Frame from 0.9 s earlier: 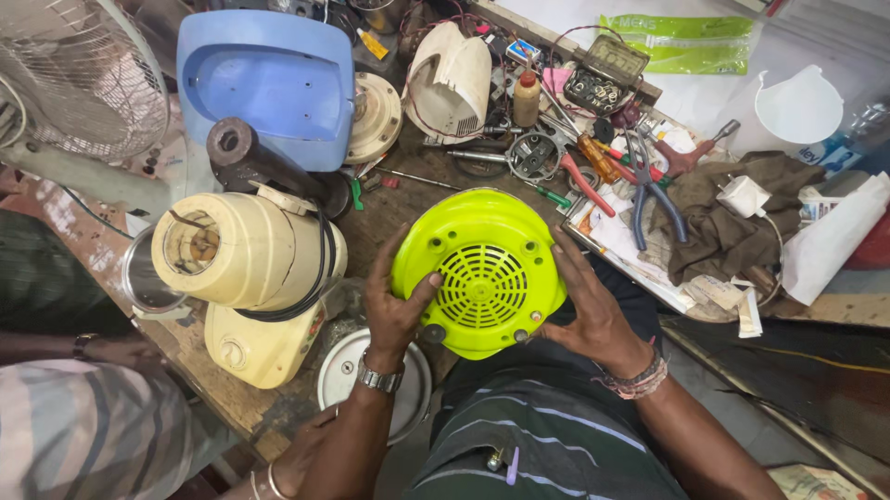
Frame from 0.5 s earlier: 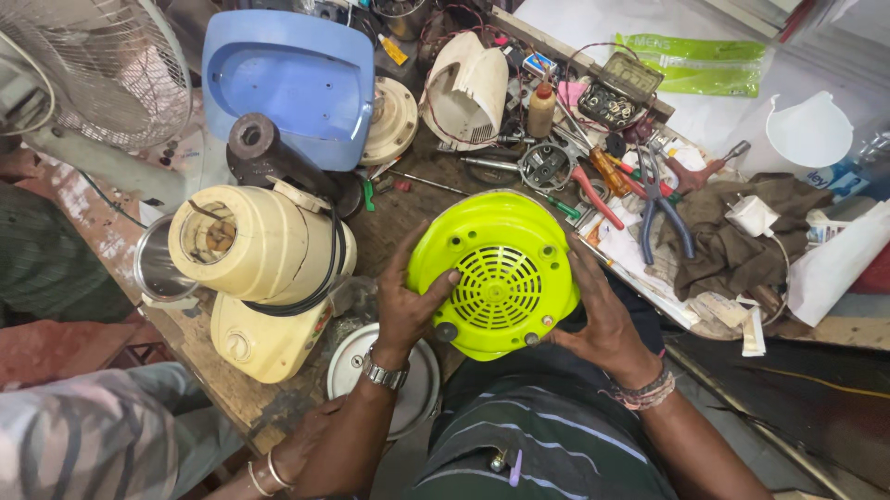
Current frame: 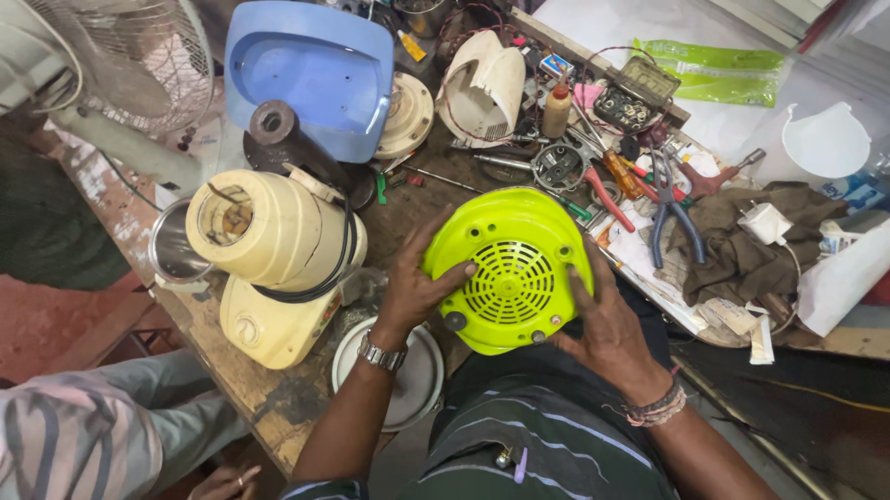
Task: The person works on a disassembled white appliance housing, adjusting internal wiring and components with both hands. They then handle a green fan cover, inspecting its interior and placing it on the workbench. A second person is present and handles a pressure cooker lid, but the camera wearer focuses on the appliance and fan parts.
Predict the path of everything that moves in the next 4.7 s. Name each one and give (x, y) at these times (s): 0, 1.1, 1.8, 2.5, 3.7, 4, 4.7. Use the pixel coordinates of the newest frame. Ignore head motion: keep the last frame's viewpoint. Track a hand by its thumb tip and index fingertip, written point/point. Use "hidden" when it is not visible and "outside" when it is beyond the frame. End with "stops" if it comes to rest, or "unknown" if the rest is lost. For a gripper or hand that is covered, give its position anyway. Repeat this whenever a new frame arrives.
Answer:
lime green vented appliance housing: (508, 272) (492, 210) (486, 205) (492, 188) stops
left hand: (474, 267)/(450, 207) (444, 186)/(430, 165) (445, 285)/(473, 224) (493, 270)/(493, 206) (484, 280)/(477, 205) (493, 274)/(474, 204) (503, 268)/(471, 207)
right hand: (544, 341)/(569, 267) (528, 285)/(529, 188) (511, 288)/(500, 215) (545, 257)/(517, 188) (502, 272)/(507, 185) (537, 272)/(559, 220) (583, 300)/(604, 275)

